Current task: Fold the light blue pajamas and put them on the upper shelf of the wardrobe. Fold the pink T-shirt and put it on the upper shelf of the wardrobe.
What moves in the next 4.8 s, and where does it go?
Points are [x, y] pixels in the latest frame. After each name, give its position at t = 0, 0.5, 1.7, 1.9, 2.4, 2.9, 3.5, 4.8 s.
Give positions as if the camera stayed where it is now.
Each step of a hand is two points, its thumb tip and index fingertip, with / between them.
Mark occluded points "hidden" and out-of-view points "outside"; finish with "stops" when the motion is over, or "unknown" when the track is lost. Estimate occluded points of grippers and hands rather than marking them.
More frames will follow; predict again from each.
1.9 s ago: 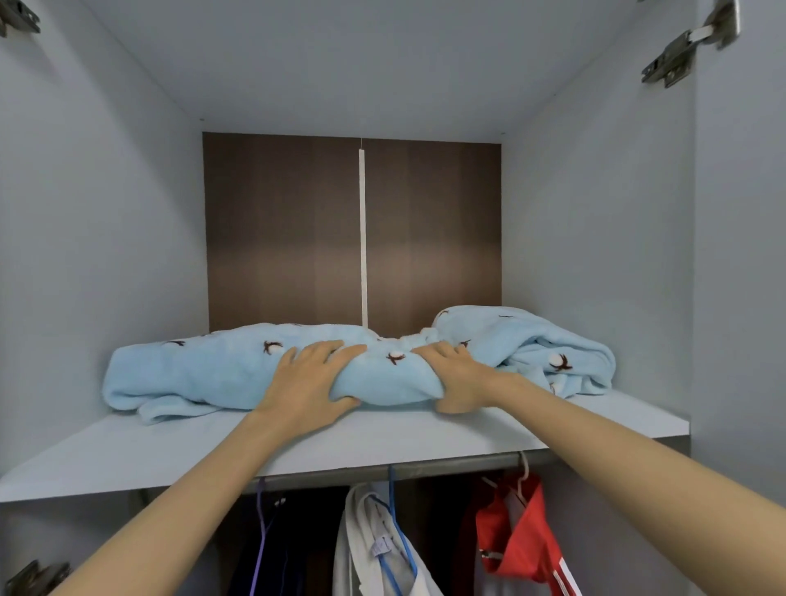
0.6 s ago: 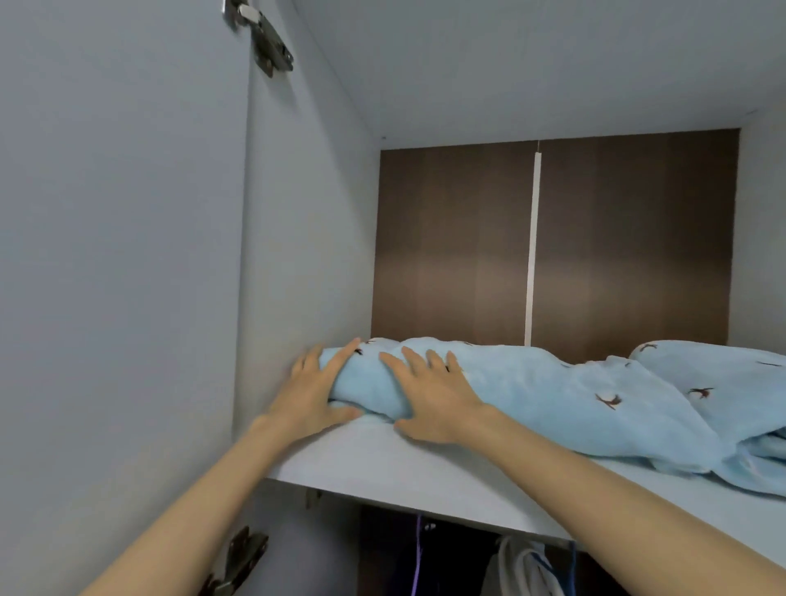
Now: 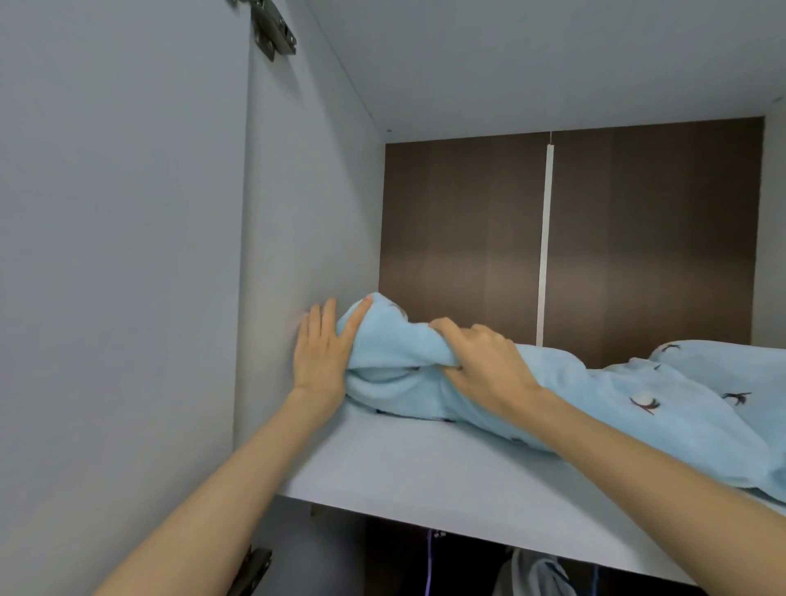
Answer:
long folded light blue pajama piece: [547, 387] [497, 407] [473, 399] [477, 399] [459, 395] stops
left hand: [339, 340]/[365, 292] [409, 431]/[436, 360] [451, 352]/[442, 349] [426, 353]/[415, 350] [421, 325]/[414, 304] [570, 423]/[567, 368] unknown
right hand: [449, 358]/[432, 328] [500, 447]/[466, 356] [486, 357]/[479, 357] [510, 356]/[524, 362] [548, 341]/[548, 333] [717, 453]/[678, 407] unknown

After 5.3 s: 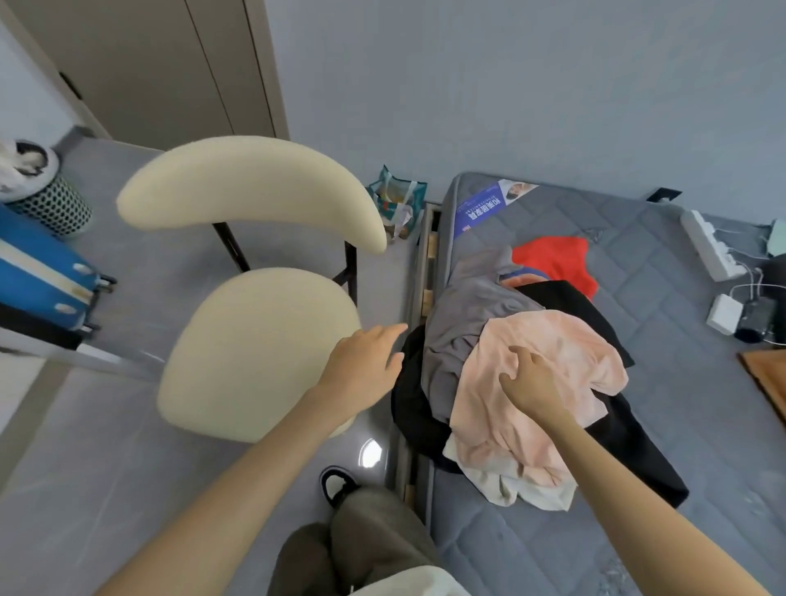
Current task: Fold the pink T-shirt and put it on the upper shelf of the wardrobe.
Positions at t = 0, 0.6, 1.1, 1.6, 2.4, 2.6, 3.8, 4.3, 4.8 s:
pink T-shirt with dog print: [522, 399] [509, 422] [537, 477] [464, 531] outside outside outside outside outside
left hand: [400, 347]/[404, 316] [408, 374]/[409, 346] [460, 410]/[457, 376] [352, 465]/[364, 445] outside outside outside outside outside/[155, 562]
right hand: [504, 377]/[512, 350] [491, 353]/[509, 341] [504, 348]/[505, 355] [476, 356]/[463, 418] outside/[243, 571] [275, 508]/[244, 539] [197, 522]/[192, 514] outside/[194, 568] [198, 591]/[207, 573]

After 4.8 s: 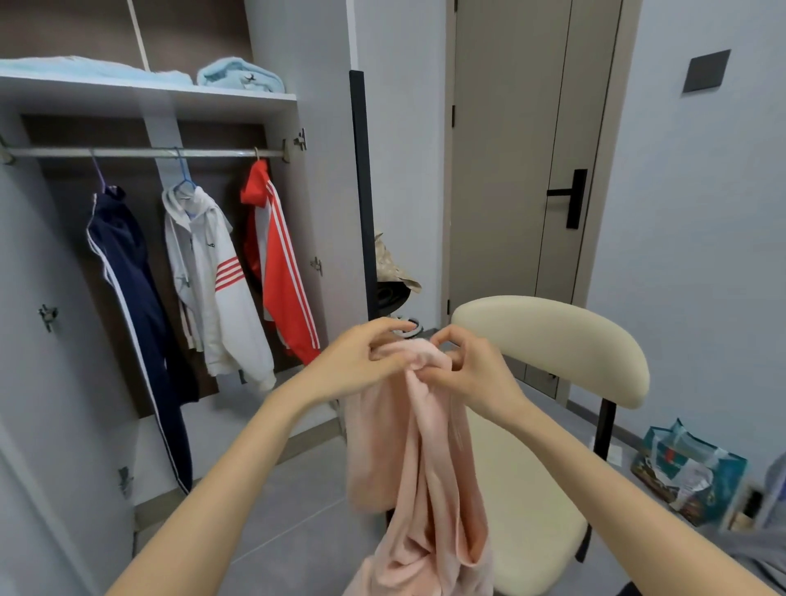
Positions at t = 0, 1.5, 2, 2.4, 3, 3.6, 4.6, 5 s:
pink T-shirt with dog print: [420, 479] [434, 441] [437, 379] [525, 190] [488, 505] [486, 486] [485, 530] [482, 544]
left hand: [415, 355]/[421, 325] [326, 296]/[322, 309] [318, 144]/[319, 147] outside [385, 342]/[387, 334] [418, 375]/[420, 372] [501, 465]/[500, 449] [522, 490]/[508, 465]
right hand: [414, 371]/[429, 357] [508, 281]/[515, 310] [552, 130]/[551, 132] outside [559, 332]/[556, 327] [551, 394]/[541, 385] [570, 467]/[570, 461] [576, 496]/[581, 522]

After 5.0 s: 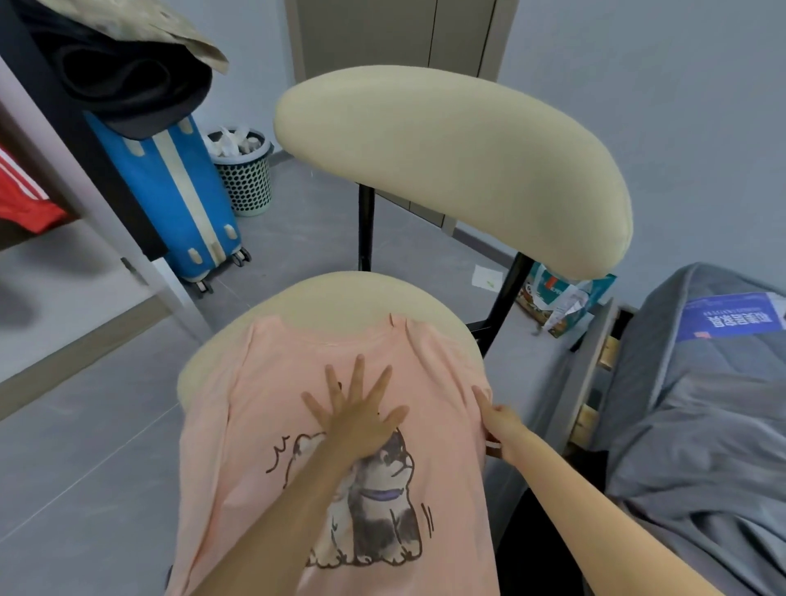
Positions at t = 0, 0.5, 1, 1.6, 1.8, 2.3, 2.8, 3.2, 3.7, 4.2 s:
pink T-shirt with dog print: [350, 485] [356, 483] [365, 490] [348, 507] [344, 511] [337, 508] [328, 524] [275, 560] [318, 535] [314, 543]
left hand: [404, 402]/[385, 364] [406, 404]/[386, 365] [399, 412]/[387, 372] [387, 418]/[352, 392] [379, 428]/[359, 390] [284, 412]/[281, 380] [181, 511]/[177, 494] [90, 400]/[98, 405] [212, 414]/[225, 398] [222, 560]/[220, 468]
right hand: [472, 387]/[477, 418] [538, 359]/[553, 380] [538, 364]/[563, 389] [472, 386]/[456, 366] [457, 373]/[446, 353] [415, 383]/[404, 376] [302, 443]/[291, 432] [308, 413]/[299, 405] [371, 381]/[368, 376] [266, 384]/[275, 374]

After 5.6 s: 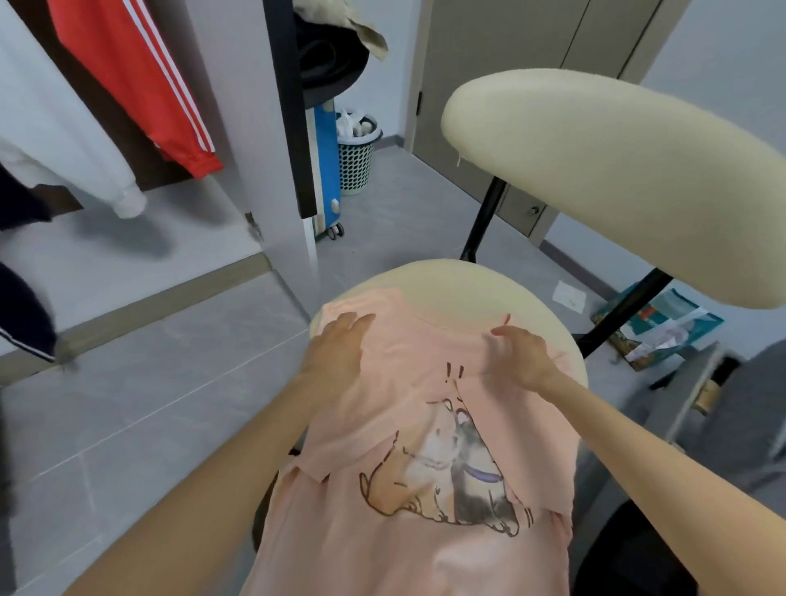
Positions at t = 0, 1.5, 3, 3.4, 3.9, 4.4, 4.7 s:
pink T-shirt with dog print: [430, 467] [459, 341] [437, 435] [440, 420] stops
left hand: [357, 343]/[371, 307] [379, 203]/[389, 199] [358, 305]/[344, 301] [328, 295]/[322, 306] [462, 348]/[460, 318] [471, 364]/[457, 333] [461, 357]/[453, 330]
right hand: [491, 370]/[494, 333] [567, 247]/[568, 235] [470, 378]/[455, 343] [436, 367]/[434, 327] [554, 354]/[568, 340] [587, 346]/[577, 343] [581, 358]/[596, 324]

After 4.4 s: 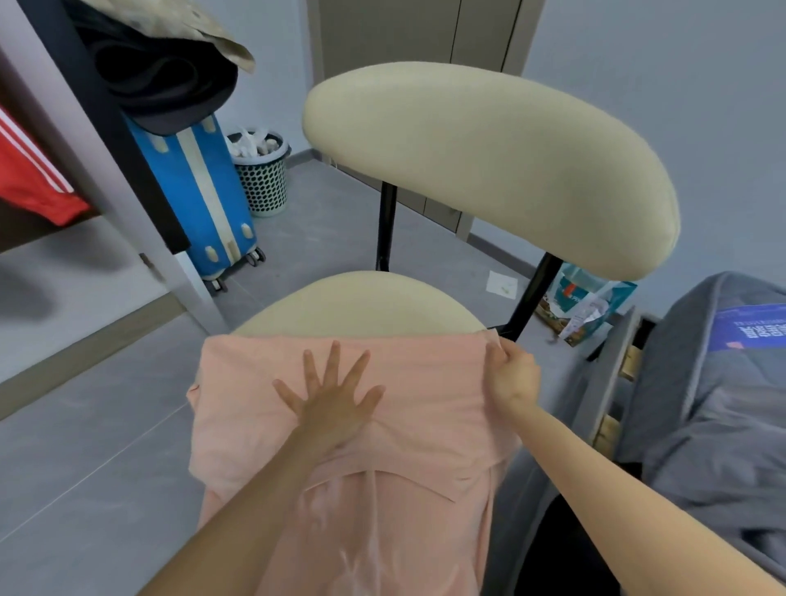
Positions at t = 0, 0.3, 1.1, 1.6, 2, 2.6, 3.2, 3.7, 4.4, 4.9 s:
pink T-shirt with dog print: [356, 455] [355, 457] [356, 458] [358, 428] [369, 359] [383, 431] [376, 453] [382, 451] [375, 443] [391, 447]
left hand: [381, 383]/[365, 351] [369, 378]/[361, 348] [275, 359]/[298, 323] [246, 314]/[265, 294] [229, 217]/[248, 197] [227, 465]/[266, 420] [223, 504]/[273, 444] [295, 480]/[324, 435] [271, 389]/[278, 362] [212, 358]/[217, 377]
right hand: [495, 342]/[488, 340] [491, 355]/[501, 317] [428, 362]/[422, 329] [445, 300]/[437, 301] [482, 206]/[470, 206] [498, 420]/[496, 424] [504, 457]/[517, 469] [468, 453]/[463, 444] [394, 393]/[397, 361] [314, 397]/[305, 364]

